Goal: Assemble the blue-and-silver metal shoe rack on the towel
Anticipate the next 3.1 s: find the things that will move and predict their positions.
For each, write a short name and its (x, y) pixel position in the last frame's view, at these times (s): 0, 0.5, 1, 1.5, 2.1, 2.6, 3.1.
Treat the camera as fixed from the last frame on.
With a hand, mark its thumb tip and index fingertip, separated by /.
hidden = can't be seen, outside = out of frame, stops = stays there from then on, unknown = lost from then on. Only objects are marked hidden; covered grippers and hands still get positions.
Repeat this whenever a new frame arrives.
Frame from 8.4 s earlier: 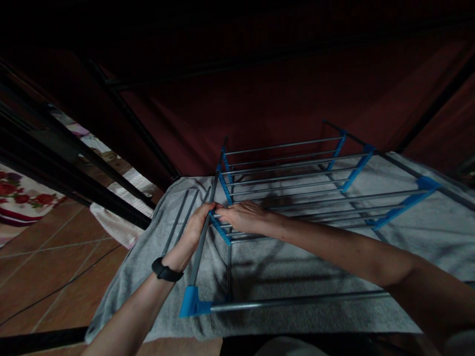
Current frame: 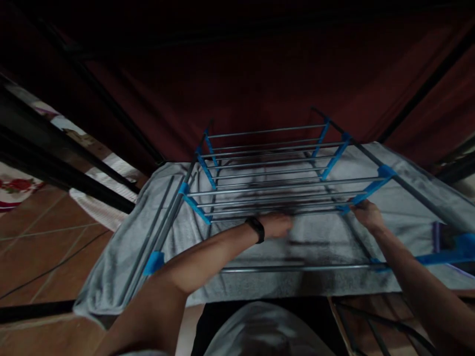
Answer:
blue-and-silver metal shoe rack: (277, 186) (280, 188) (282, 190) (284, 193) stops
left hand: (286, 233)/(287, 233) (163, 196)/(169, 197) (207, 231)/(210, 218) (211, 228)/(212, 220) (214, 228)/(214, 223) stops

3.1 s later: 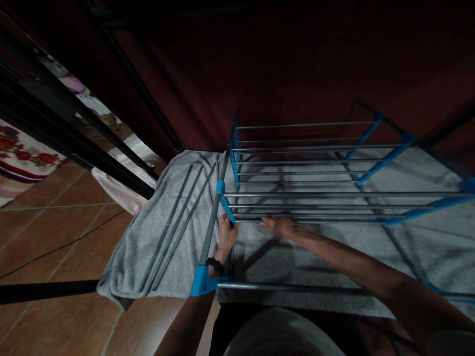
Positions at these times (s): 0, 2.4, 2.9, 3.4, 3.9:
blue-and-silver metal shoe rack: (308, 196) (307, 194) (307, 193) (319, 190) (319, 190)
right hand: (262, 225)/(263, 224) (382, 211)/(385, 215) (384, 213)/(385, 217) (435, 276)/(423, 258) outside

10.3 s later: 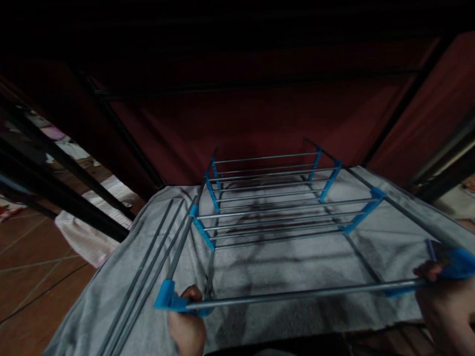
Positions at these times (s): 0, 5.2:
silver metal rod: (149, 285) (314, 297)
left hand: (188, 300)/(192, 300) (273, 310)/(268, 294)

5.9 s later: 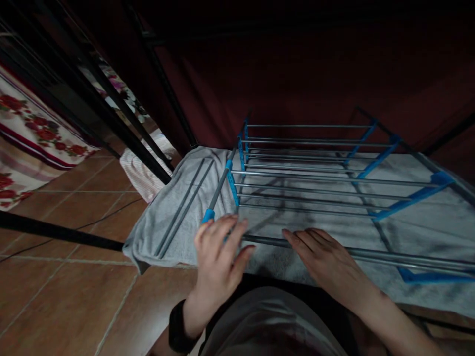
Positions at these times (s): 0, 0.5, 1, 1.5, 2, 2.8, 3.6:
blue-and-silver metal shoe rack: (312, 188) (309, 187) (302, 184) stops
silver metal rod: (334, 251) (331, 249) (320, 245) (317, 238) (320, 239) (319, 240) (322, 242)
left hand: (247, 243)/(247, 222) (199, 205)/(223, 211) (213, 206)/(223, 212) (211, 207)/(221, 211) (206, 206)/(219, 211) (210, 204)/(225, 211) (210, 204)/(225, 212)
right hand: (308, 253)/(283, 237) (256, 245)/(246, 240) (234, 244)/(233, 243) (241, 237)/(240, 235) (240, 233)/(239, 234) stops

